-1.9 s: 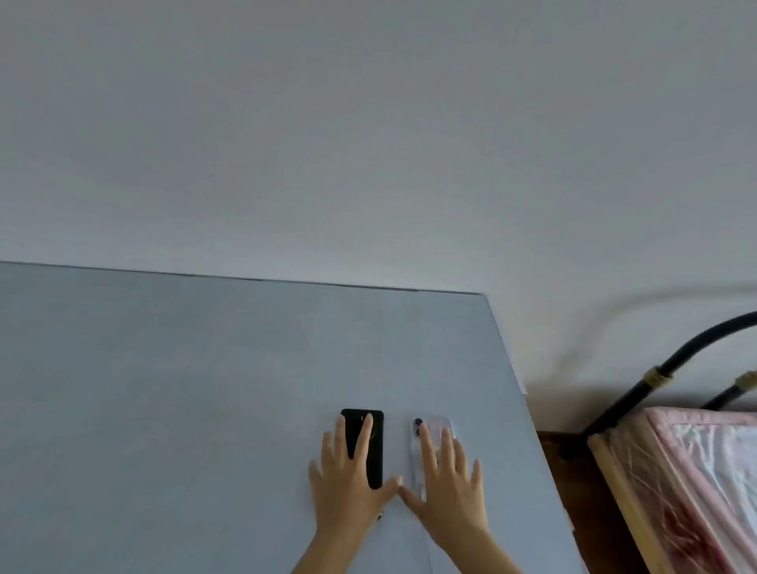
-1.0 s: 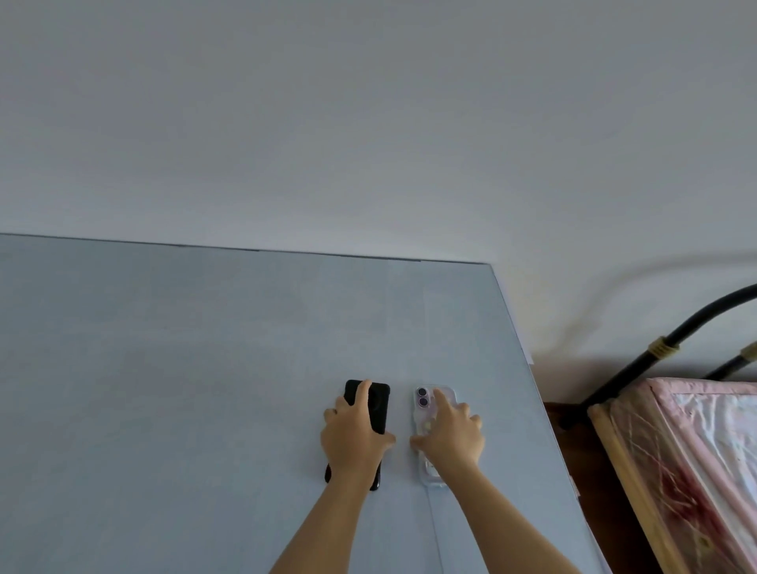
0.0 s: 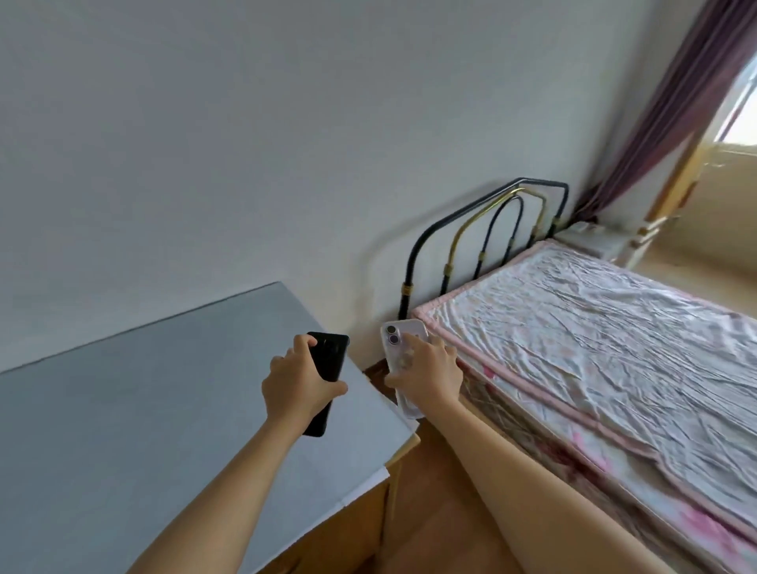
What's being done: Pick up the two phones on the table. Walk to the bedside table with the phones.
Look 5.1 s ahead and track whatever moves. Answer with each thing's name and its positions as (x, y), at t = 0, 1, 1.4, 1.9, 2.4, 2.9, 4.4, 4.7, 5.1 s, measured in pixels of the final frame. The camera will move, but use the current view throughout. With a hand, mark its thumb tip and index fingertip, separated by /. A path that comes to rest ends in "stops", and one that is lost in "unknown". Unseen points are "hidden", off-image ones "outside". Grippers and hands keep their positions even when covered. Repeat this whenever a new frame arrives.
black phone: (319, 382) outside hidden hidden hidden hidden hidden outside outside
lilac phone with flower grip: (408, 367) hidden hidden hidden hidden hidden hidden hidden outside
left hand: (341, 383)/(309, 343) outside unknown

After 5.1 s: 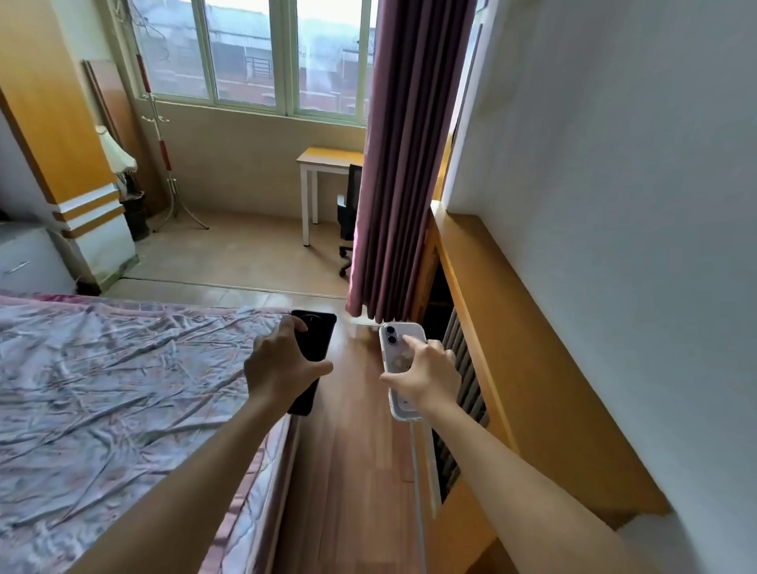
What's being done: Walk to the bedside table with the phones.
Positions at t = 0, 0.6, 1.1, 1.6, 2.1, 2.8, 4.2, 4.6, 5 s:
black phone: (306, 361) (331, 254) (331, 219) (320, 187) (305, 178) (249, 177) (79, 173) (21, 173) outside
lilac phone with flower grip: (405, 370) (394, 262) (376, 225) (358, 192) (336, 177) (274, 167) (99, 163) (46, 164) outside
left hand: (330, 362)/(303, 328) (343, 255)/(326, 236) (340, 220)/(324, 206) (329, 188)/(316, 177) (311, 179)/(297, 173) (253, 179)/(240, 175) (84, 175)/(64, 173) (28, 174)/(5, 173) outside
right hand: (381, 373)/(405, 332) (378, 260)/(392, 240) (363, 225)/(371, 210) (348, 191)/(355, 180) (330, 178)/(328, 171) (271, 170)/(264, 162) (98, 167)/(83, 161) (43, 168)/(29, 162) outside

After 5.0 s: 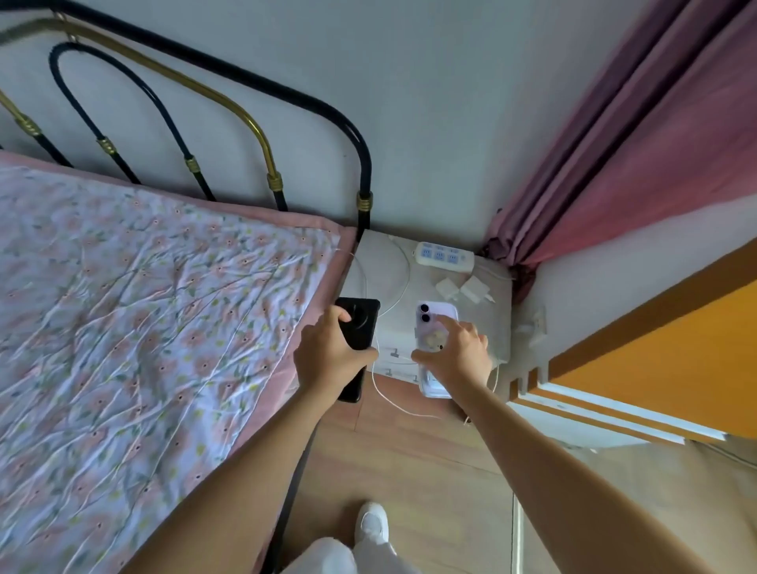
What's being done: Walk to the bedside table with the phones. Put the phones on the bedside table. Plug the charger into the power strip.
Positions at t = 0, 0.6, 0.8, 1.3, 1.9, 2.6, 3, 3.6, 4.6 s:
black phone: (351, 348) (377, 281) (381, 281) (386, 283) stops
lilac phone with flower grip: (438, 349) (426, 294) (423, 296) (418, 306) stops
small white charger: (447, 289) (447, 289) (447, 289) (447, 289) (447, 289) (447, 289) (446, 288) (436, 253) (436, 249)
white cable of the small charger: (408, 270) (408, 270) (408, 270) (408, 270) (408, 270) (408, 270) (408, 270) (446, 307) (445, 290)
left hand: (373, 350)/(348, 320) (393, 283)/(377, 266) (395, 282)/(381, 267) (399, 285)/(388, 272) (396, 286)/(384, 272) (401, 274)/(389, 263) (429, 261)/(423, 243) stops
right hand: (415, 351)/(433, 316) (409, 298)/(429, 276) (407, 299)/(426, 280) (405, 307)/(424, 293) (409, 305)/(428, 292) (424, 288)/(435, 279) (438, 288)/(451, 278) (435, 258)/(437, 242) (430, 253)/(434, 243)

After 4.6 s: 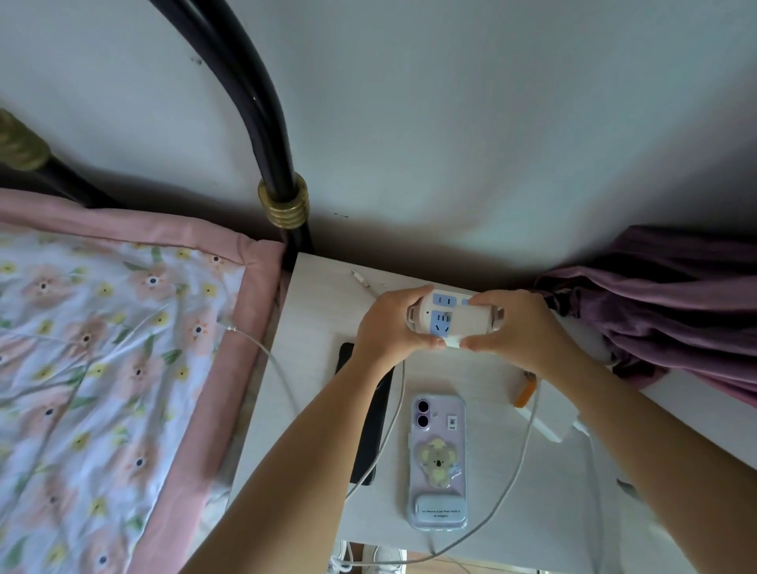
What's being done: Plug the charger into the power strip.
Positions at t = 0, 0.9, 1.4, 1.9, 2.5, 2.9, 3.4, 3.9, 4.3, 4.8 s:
small white charger: (470, 321) (446, 320) (429, 317) hidden hidden hidden hidden hidden hidden hidden
large white charger: (546, 408) (546, 408) (545, 409) (543, 409) (528, 400) (539, 328) (528, 329) (512, 336) (501, 339) (508, 338)
white cable of the small charger: (509, 485) (498, 474) (500, 483) stops
left hand: (445, 341)/(433, 291) (443, 351)/(437, 294) (442, 353)/(441, 304) (522, 357)/(508, 295) (480, 349)/(485, 301) (477, 356)/(479, 313) (479, 353)/(474, 320) (483, 359)/(479, 321) (484, 355)/(484, 313) (461, 351)/(472, 300)
right hand: (458, 345)/(466, 304) (451, 329)/(445, 309) (440, 331)/(439, 313) (525, 375)/(522, 350) (527, 437)/(533, 376) (549, 363)/(549, 329) (549, 353)/(538, 328) (522, 339)/(511, 322) (502, 336)/(500, 325) (517, 339)/(505, 323)

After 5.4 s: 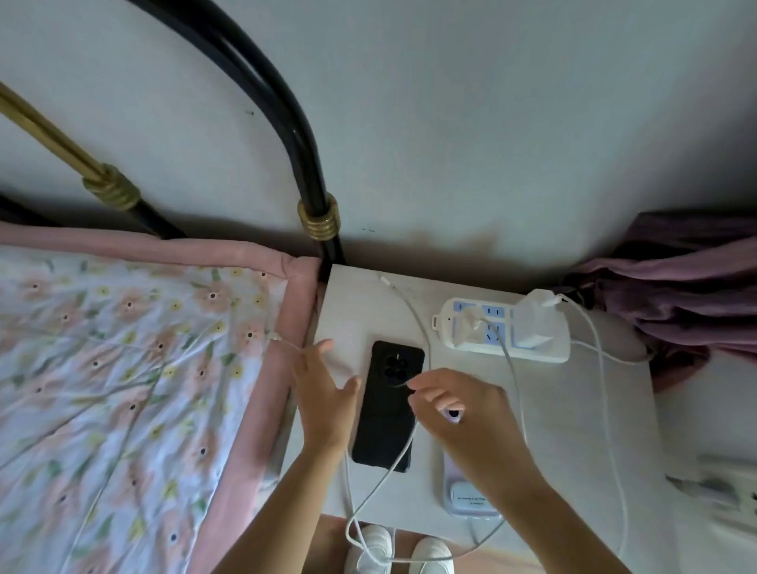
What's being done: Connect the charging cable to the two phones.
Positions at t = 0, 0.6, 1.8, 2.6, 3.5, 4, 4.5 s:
black phone: (388, 406) (388, 406) (388, 406) (388, 406) (386, 395) (373, 372) (369, 363)
white cable of the large charger: (347, 473) (341, 475) (359, 516) outside outside (368, 560) (354, 553)
white cable of the small charger: (402, 452) (393, 460) outside (438, 565) outside stops
left hand: (356, 379)/(333, 346) (337, 359)/(323, 338) (351, 456)/(362, 459) (377, 470)/(382, 487) (373, 469)/(348, 444) (363, 445)/(346, 423) (367, 440)/(366, 434)
right hand: (414, 402)/(401, 389) (383, 388)/(384, 372) (377, 448)/(386, 446) (483, 412)/(471, 388) (383, 391)/(411, 400) (375, 392)/(410, 403) (382, 375)/(385, 388)

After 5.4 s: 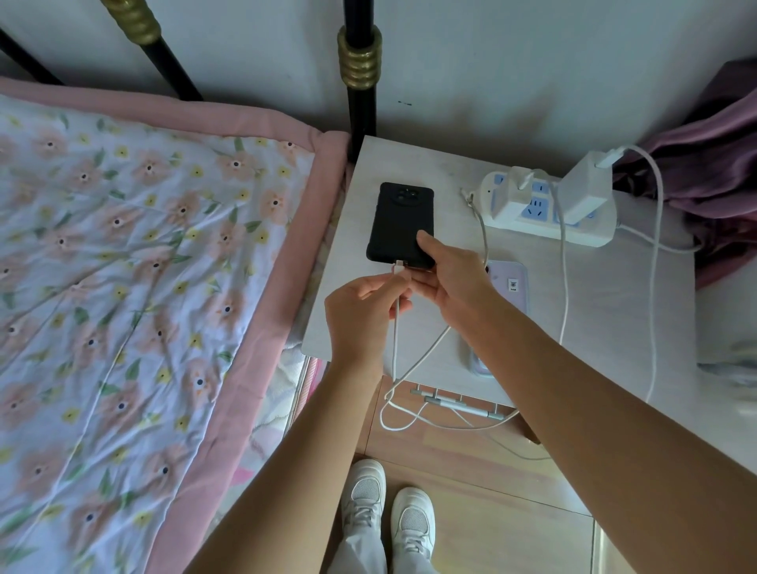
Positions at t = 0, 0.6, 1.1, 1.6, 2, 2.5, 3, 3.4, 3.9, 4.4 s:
black phone: (401, 225) (410, 233) (410, 231) (405, 254) (401, 253) stops
lilac phone with flower grip: (500, 316) (500, 316) (500, 316) (500, 316) (500, 316) (500, 316) (500, 316) (502, 320) (510, 276) (503, 259)
white cable of the large charger: (394, 355) (387, 371) (384, 376) (403, 383) stops
white cable of the small charger: (431, 349) (431, 349) (431, 349) (431, 349) (431, 349) (485, 316) (480, 399) (493, 404) (505, 409) (546, 405)
left hand: (410, 274)/(413, 281) (402, 281)/(407, 297) (398, 277)/(400, 286) (412, 268)/(388, 224) (412, 277)/(408, 239) (449, 241)/(453, 226) (455, 226)/(477, 235) (440, 258)/(462, 267) (456, 283)/(477, 298) (485, 276)/(504, 291)
right hand: (416, 235)/(409, 251) (418, 253)/(413, 266) (418, 252)/(413, 265) (410, 277)/(420, 278) (420, 285)/(436, 238) (486, 255)/(488, 231) (482, 261)/(475, 263) (457, 329)/(529, 288) (505, 254)/(505, 264) (501, 246)/(502, 250)

